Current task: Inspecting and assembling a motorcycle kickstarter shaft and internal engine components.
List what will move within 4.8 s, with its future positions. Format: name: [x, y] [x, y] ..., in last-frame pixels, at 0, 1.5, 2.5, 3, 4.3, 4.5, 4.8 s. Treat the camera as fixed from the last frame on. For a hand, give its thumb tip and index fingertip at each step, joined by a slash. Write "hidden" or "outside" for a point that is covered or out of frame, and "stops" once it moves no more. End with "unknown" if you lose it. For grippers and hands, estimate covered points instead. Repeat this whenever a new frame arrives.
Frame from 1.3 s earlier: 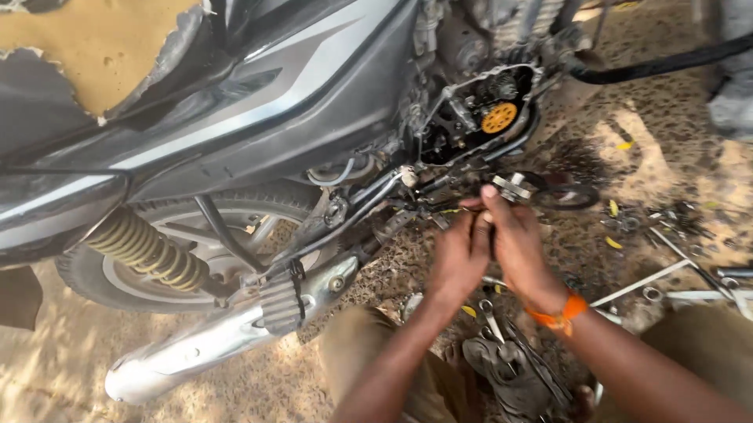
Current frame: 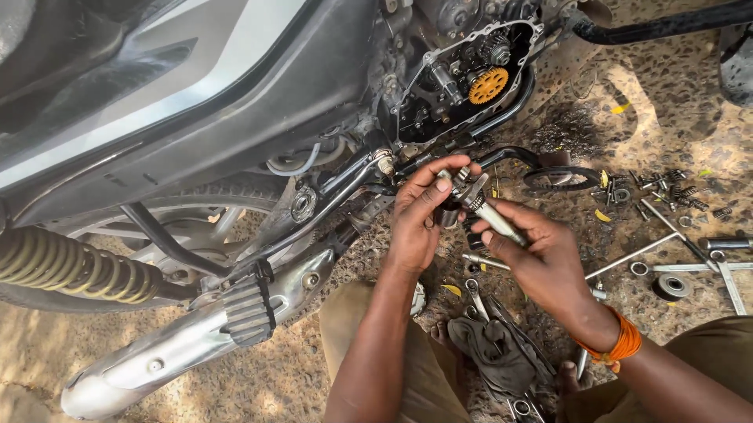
steel kickstarter shaft with gear: [482, 207] [477, 224] [470, 212] [481, 216] [505, 245] [486, 237] [471, 223]
left hand: [446, 179]/[462, 159] [470, 183]/[465, 199] [433, 164]/[457, 163] [471, 187]/[476, 195] [476, 192]/[475, 204] [464, 181]/[465, 197] [459, 171]/[455, 190]
right hand: [487, 237]/[480, 205] [472, 242]/[471, 202] [493, 260]/[476, 195] [481, 220]/[484, 211] [493, 214]/[484, 242] [482, 216]/[476, 214] [464, 245]/[467, 198]

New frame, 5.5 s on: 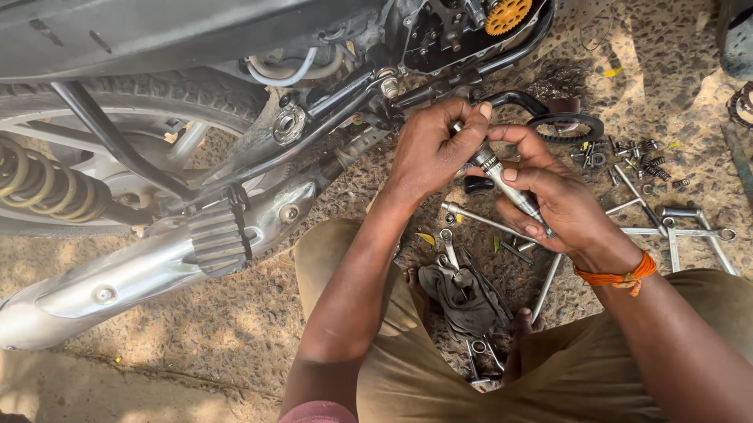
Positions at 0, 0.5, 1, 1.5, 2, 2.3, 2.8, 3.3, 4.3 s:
steel kickstarter shaft with gear: [499, 175] [498, 163] [478, 139] [477, 129] [470, 122] [472, 121] [465, 147] [489, 154] [495, 161]
dark coiled return spring: hidden hidden [420, 171] [422, 162] [423, 154] [423, 151] [428, 155] [454, 166] hidden
left hand: [485, 111]/[478, 134] [471, 98]/[466, 120] [436, 85]/[436, 139] [443, 94]/[456, 108] [418, 102]/[445, 89] [421, 108]/[445, 75] [436, 114]/[460, 78] [467, 129]/[494, 107] [483, 127]/[487, 108]
right hand: [508, 173]/[488, 137] [552, 127]/[485, 142] [550, 138]/[515, 149] [539, 139]/[515, 126] [515, 151]/[505, 124] [518, 153]/[506, 122] [490, 188]/[483, 143] [490, 170]/[490, 133] [486, 183]/[509, 112]

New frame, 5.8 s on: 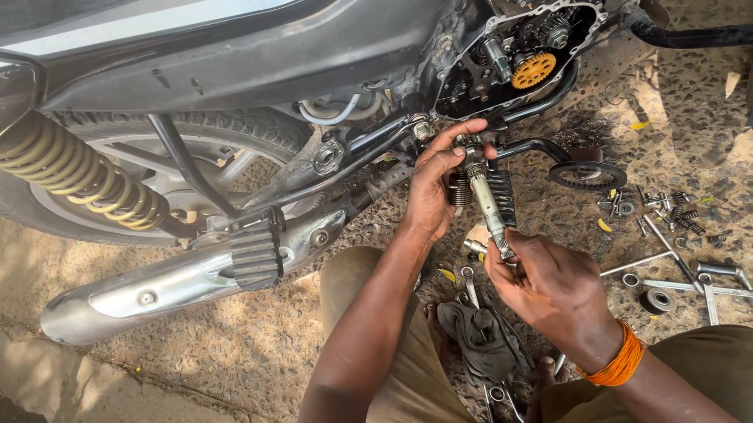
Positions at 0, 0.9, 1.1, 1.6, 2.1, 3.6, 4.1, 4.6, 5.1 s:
steel kickstarter shaft with gear: [485, 197] [494, 171] [474, 165] [465, 168] [465, 167] [472, 174] [474, 173] [476, 174] [501, 195]
dark coiled return spring: [461, 190] [524, 210] [543, 190] [535, 192] [520, 208] [505, 205] [505, 203] [509, 207] [498, 191]
left hand: [458, 154]/[482, 122] [475, 141]/[471, 124] [452, 133]/[442, 115] [445, 133]/[434, 122] [444, 132]/[435, 122] [457, 150]/[453, 130] [463, 150]/[450, 128] [468, 152]/[456, 130] [487, 161]/[478, 138]
right hand: [489, 257]/[509, 237] [517, 224]/[528, 192] [540, 212]/[544, 186] [536, 211]/[546, 197] [523, 227]/[535, 208] [504, 223]/[517, 202] [509, 223]/[513, 208] [502, 221]/[520, 193] [501, 214]/[513, 189]

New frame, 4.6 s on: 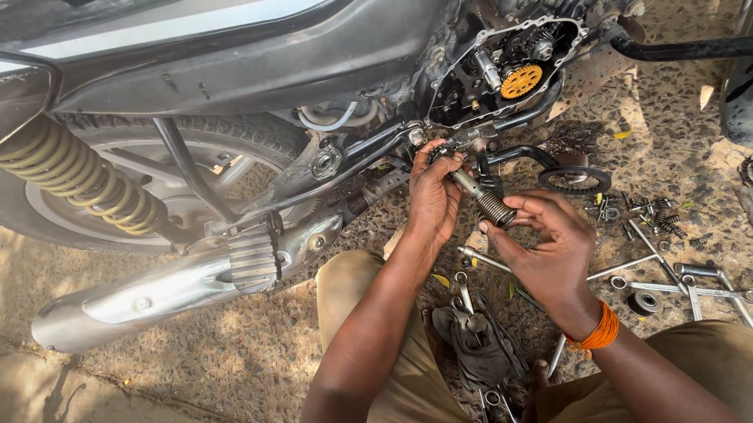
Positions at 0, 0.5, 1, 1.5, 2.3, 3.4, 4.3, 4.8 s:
steel kickstarter shaft with gear: [464, 180] [488, 199] [488, 203] [482, 203] [493, 207] [492, 202] stops
dark coiled return spring: [495, 209] [485, 195] [484, 197] [478, 198] [492, 206] stops
left hand: [455, 159]/[444, 138] [474, 167]/[465, 145] [475, 169]/[467, 147] [474, 170]/[466, 145] [492, 178]/[484, 150] [496, 170]/[481, 150] [492, 170]/[481, 147] [496, 174]/[486, 153]
right hand: [489, 223]/[505, 196] [489, 217]/[499, 192] [488, 220]/[497, 196] [492, 228]/[496, 199] [516, 189]/[529, 179] [492, 232]/[505, 197] [488, 221]/[512, 178] [488, 226]/[509, 185]

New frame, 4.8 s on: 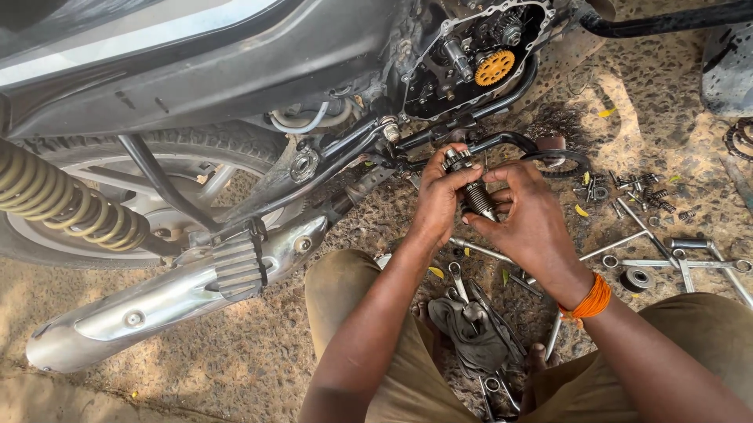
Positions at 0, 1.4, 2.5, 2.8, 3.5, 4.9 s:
steel kickstarter shaft with gear: [475, 195] [460, 175] [459, 180] [467, 179] [464, 173] [474, 194]
dark coiled return spring: [476, 197] [451, 163] [458, 178] [466, 175] [461, 170] [474, 194]
black spring guide sleeve: hidden hidden [496, 236] [487, 206] [485, 195] hidden
left hand: [475, 168]/[465, 148] [454, 160]/[440, 117] [457, 161]/[444, 129] [467, 170]/[449, 138] [465, 164]/[436, 124] [464, 161]/[470, 132]
right hand: [468, 221]/[486, 179] [451, 276]/[452, 273] [481, 232]/[496, 215] [471, 206]/[492, 194] [479, 209]/[496, 185] [469, 216]/[491, 196]

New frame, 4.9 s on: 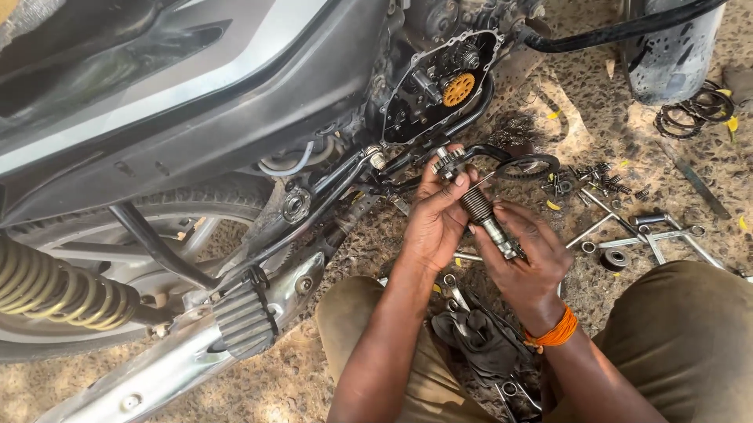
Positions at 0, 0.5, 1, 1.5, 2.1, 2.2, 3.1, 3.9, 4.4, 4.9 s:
steel kickstarter shaft with gear: [476, 206] [480, 201] [478, 188] [484, 179] [472, 187] [472, 185] [487, 189] [485, 196] [485, 207] [482, 208]
dark coiled return spring: [476, 206] [482, 203] [476, 187] [484, 179] [473, 187] [473, 186] [493, 193] [491, 198] [490, 208] [487, 210]
left hand: [461, 177]/[458, 149] [476, 183]/[455, 152] [444, 168]/[443, 192] [449, 174]/[430, 173] [463, 175]/[430, 149] [463, 178]/[427, 151] [486, 193]/[436, 126] [467, 183]/[456, 159] [451, 170]/[448, 187] [449, 176]/[449, 184]
right hand: [476, 228]/[495, 205] [484, 223]/[504, 204] [508, 198]/[500, 182] [501, 204]/[510, 177] [482, 208]/[494, 183] [482, 207]/[496, 183] [505, 227]/[509, 202] [513, 221]/[528, 199] [506, 233]/[517, 199] [501, 230]/[515, 202]

